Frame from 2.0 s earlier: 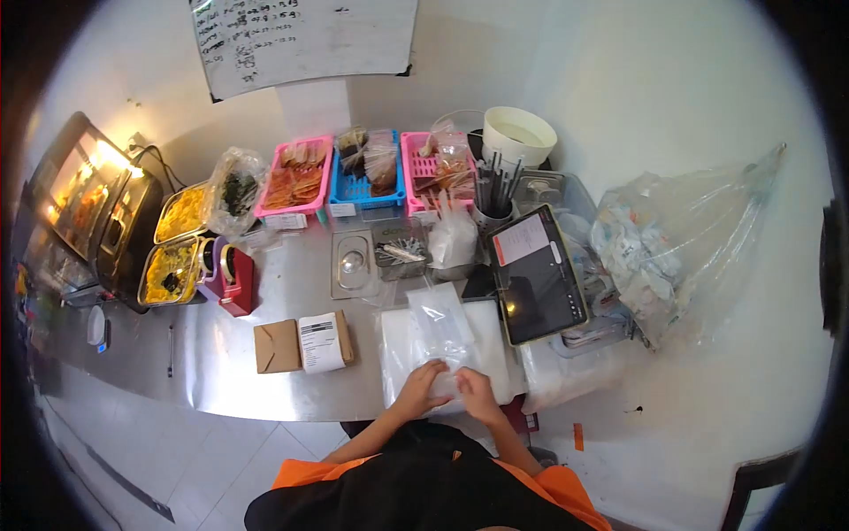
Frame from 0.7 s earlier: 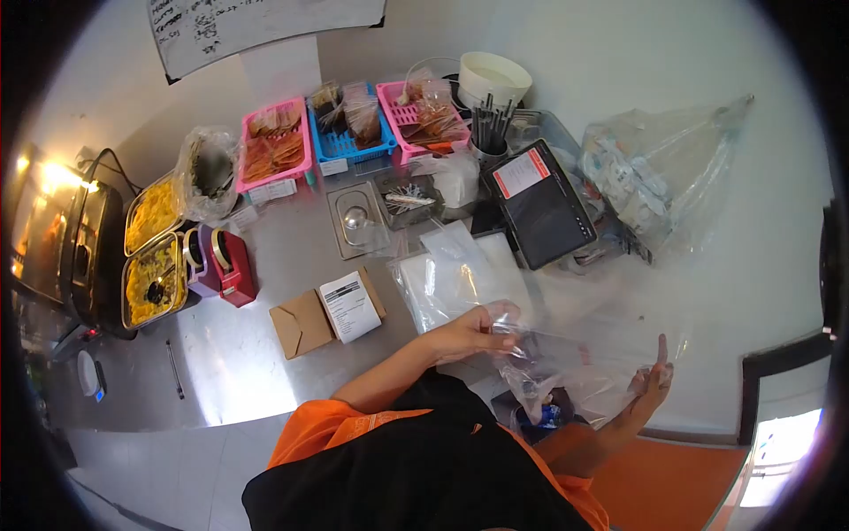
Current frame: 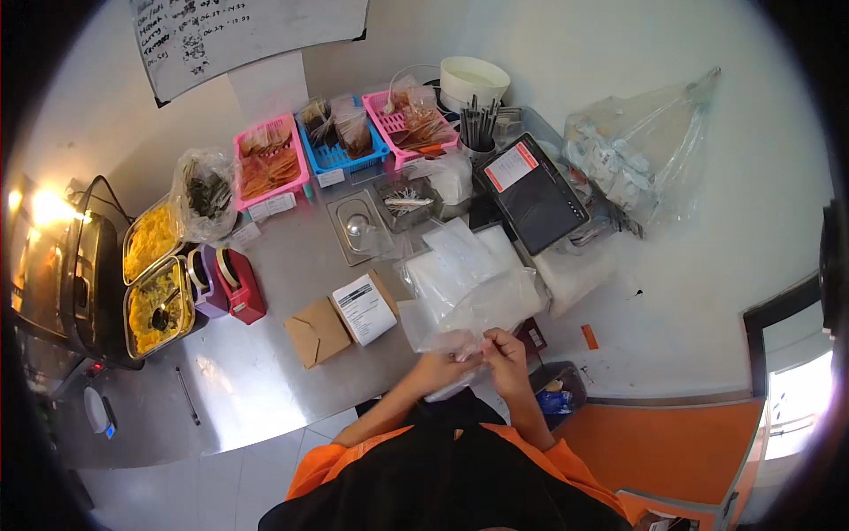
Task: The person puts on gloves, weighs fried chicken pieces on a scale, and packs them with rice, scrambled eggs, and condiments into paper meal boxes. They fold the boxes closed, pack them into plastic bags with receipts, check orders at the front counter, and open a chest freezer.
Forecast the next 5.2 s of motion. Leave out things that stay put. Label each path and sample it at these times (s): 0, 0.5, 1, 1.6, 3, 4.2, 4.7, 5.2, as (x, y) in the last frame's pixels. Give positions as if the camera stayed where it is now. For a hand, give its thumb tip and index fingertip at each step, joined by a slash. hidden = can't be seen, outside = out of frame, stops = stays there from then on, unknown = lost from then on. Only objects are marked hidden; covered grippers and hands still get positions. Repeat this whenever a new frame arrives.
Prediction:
clear plastic carrier bag: (471, 319) (459, 366) (468, 344) (424, 326) (521, 228) stops
left hand: (478, 355)/(466, 355) (426, 374)/(439, 376) (426, 359)/(386, 318) (405, 368)/(406, 370) (475, 152)/(466, 134) (462, 182)/(451, 177) (468, 165)/(455, 156) (428, 138)/(414, 123)
right hand: (487, 339)/(483, 337) (488, 304)/(510, 304) (486, 298)/(514, 288) (442, 369)/(432, 353) (479, 144)/(478, 132) (490, 148)/(497, 141) (478, 152)/(474, 151) (529, 132)/(524, 128)

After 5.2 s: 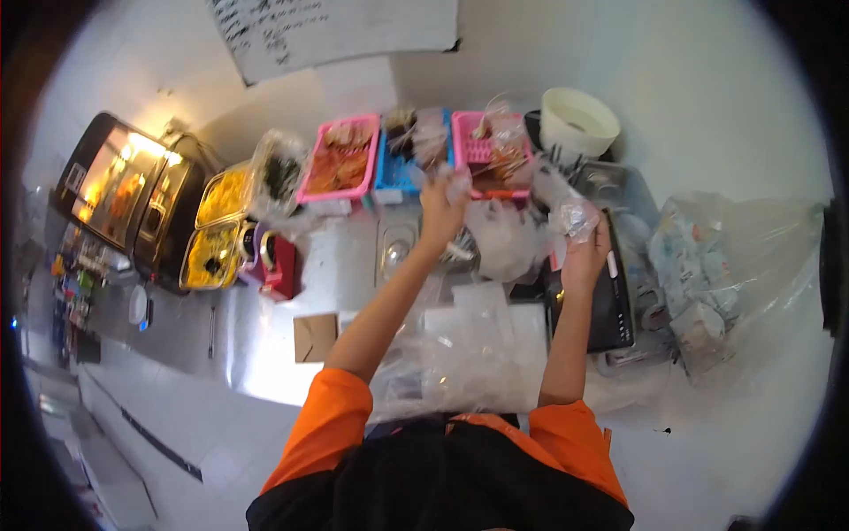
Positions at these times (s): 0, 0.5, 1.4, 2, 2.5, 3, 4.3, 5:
clear plastic carrier bag: (431, 374) (391, 389) (321, 392) (347, 402) (340, 403) (342, 398) (261, 394) (340, 335)
plain brown paper meal box: (316, 337) (316, 337) (348, 399) (317, 401) (317, 401) (317, 401) (241, 416) hidden
brown paper meal box with order ticket: (357, 330) (357, 330) (357, 330) (357, 330) (344, 312) (398, 374) (277, 398) (354, 358)
left hand: (468, 193)/(457, 171) (389, 412)/(390, 405) (352, 428)/(343, 374) (326, 388)/(354, 346) (348, 333)/(345, 283) (405, 401)/(406, 358) (270, 341)/(262, 315) (339, 372)/(315, 343)
right hand: (587, 218)/(583, 210) (440, 378)/(439, 377) (400, 359)/(391, 350) (401, 419)/(385, 393) (388, 386)/(380, 360) (407, 396)/(399, 356) (265, 348)/(268, 279) (321, 346)/(326, 328)

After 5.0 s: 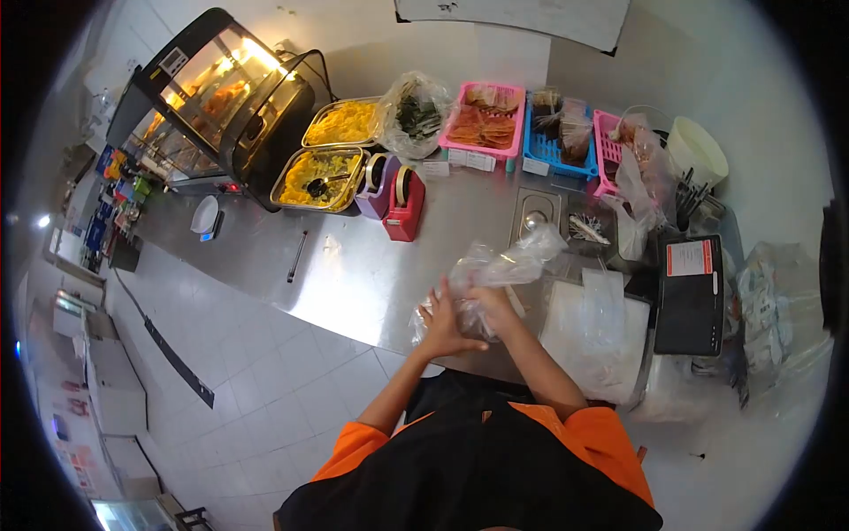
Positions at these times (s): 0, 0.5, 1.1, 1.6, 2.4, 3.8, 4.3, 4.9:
clear plastic carrier bag: (480, 285) (415, 268) (496, 317) (487, 290) (480, 291) (472, 266) stops
brown paper meal box with order ticket: (491, 312) (473, 279) hidden hidden (484, 319) (472, 308) stops
thin white plastic tie: hidden hidden hidden (578, 219) (549, 195) (462, 273) (466, 280) hidden
left hand: (473, 323)/(455, 287) (442, 252)/(444, 259) (505, 298)/(508, 281) (480, 275)/(476, 279) (477, 297)/(475, 288) (453, 272)/(453, 265) (464, 289)/(453, 277) (388, 217)/(393, 221)
right hand: (460, 292)/(462, 276) (595, 313)/(584, 294) (585, 280)/(549, 256) (582, 224)/(580, 217) (565, 186)/(570, 179) (474, 283)/(470, 273) (473, 283)/(471, 277) (498, 302)/(499, 295)

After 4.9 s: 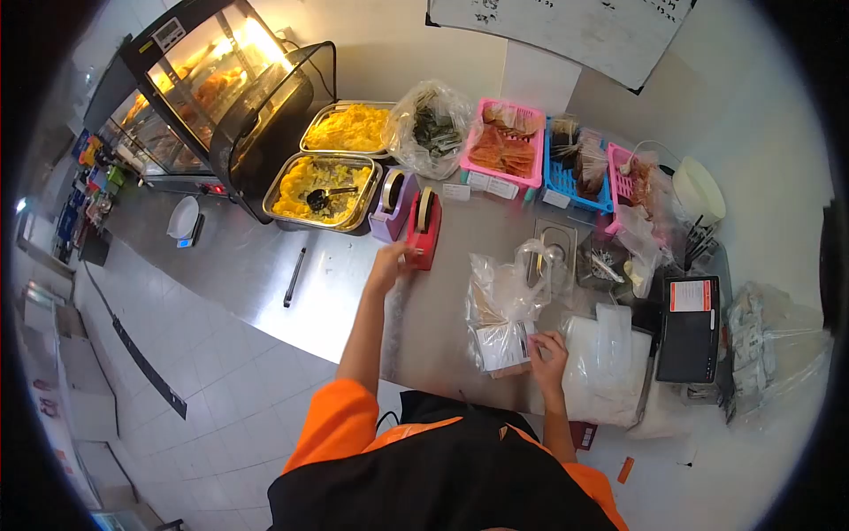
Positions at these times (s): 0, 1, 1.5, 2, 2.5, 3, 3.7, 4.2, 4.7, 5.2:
clear plastic carrier bag: (507, 305) (496, 305) (513, 442) outside outside stops
plain brown paper meal box: (491, 300) (492, 302) (520, 445) outside outside outside stops
brown paper meal box with order ticket: (503, 346) (493, 348) (484, 480) outside outside outside stops
left hand: (413, 247)/(416, 250) (398, 269)/(386, 263) (532, 361)/(533, 338) outside outside outside unknown
right hand: (532, 343)/(533, 337) (501, 319)/(516, 302) (510, 472)/(522, 463) outside outside unknown

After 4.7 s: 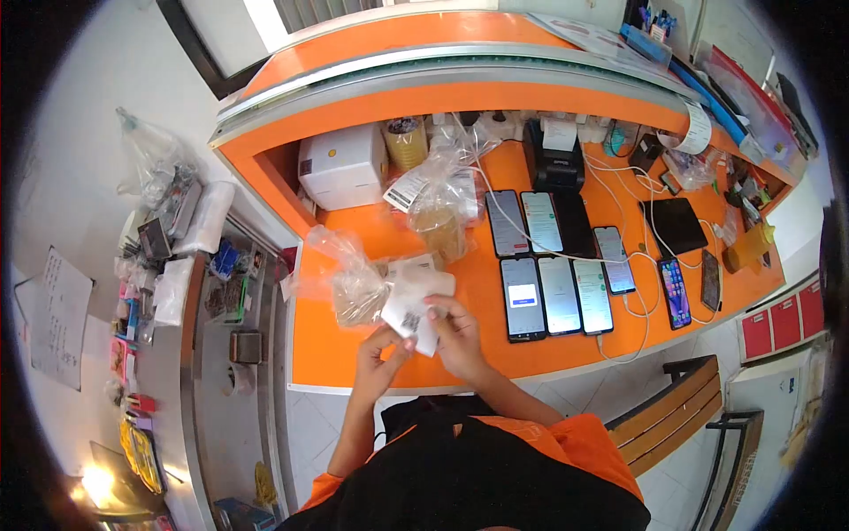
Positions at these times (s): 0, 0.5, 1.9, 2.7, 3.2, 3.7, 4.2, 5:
printed receipt with QR code: (415, 307) (407, 347) (395, 300) stops
printed receipt with QR code: (558, 135) (558, 135) (558, 135) (555, 197) (586, 182) (610, 198) (549, 186) (491, 93)
left hand: (408, 341)/(404, 350) (401, 392)/(406, 401) (522, 319)/(520, 299) (545, 214)/(544, 211) (546, 167)/(542, 131) (591, 167)/(606, 176) (562, 188)/(545, 160) (541, 51)/(517, 34)
right hand: (434, 313)/(424, 304) (369, 287)/(372, 264) (602, 232)/(603, 218) (579, 199)/(580, 186) (624, 198)/(622, 193) (638, 218)/(635, 189) (589, 206)/(612, 156) (524, 102)/(512, 100)

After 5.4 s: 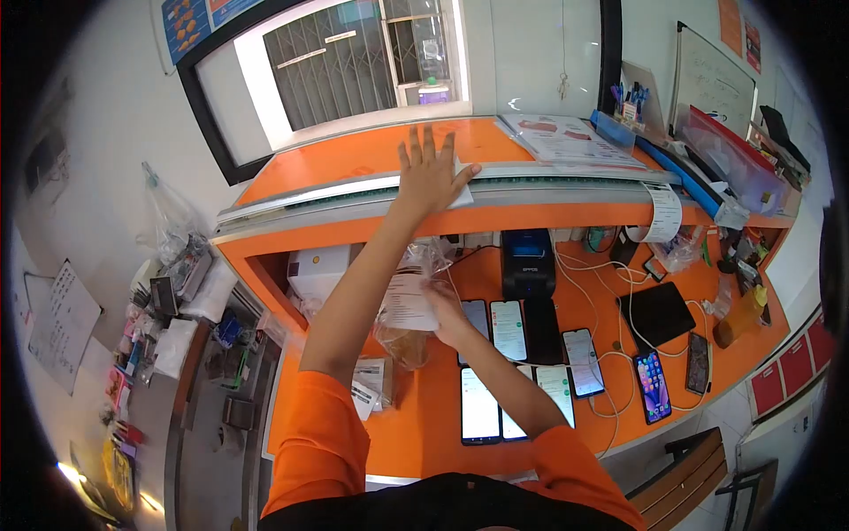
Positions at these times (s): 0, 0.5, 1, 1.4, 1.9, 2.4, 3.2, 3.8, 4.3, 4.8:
printed receipt with QR code: (458, 186) (418, 209) (417, 217) (419, 212) hidden hidden hidden hidden hidden hidden
order ticket with black header: (409, 301) (516, 280) (528, 281) (421, 314) (144, 488) hidden hidden hidden hidden hidden
left hand: (472, 166)/(447, 131) (432, 221)/(424, 198) (434, 225)/(415, 192) (406, 226)/(390, 196) (162, 511)/(127, 480) unknown
right hand: (427, 285)/(418, 283) (556, 263)/(530, 250) (568, 265)/(537, 249) (459, 290)/(438, 264) (139, 475)/(131, 449) unknown

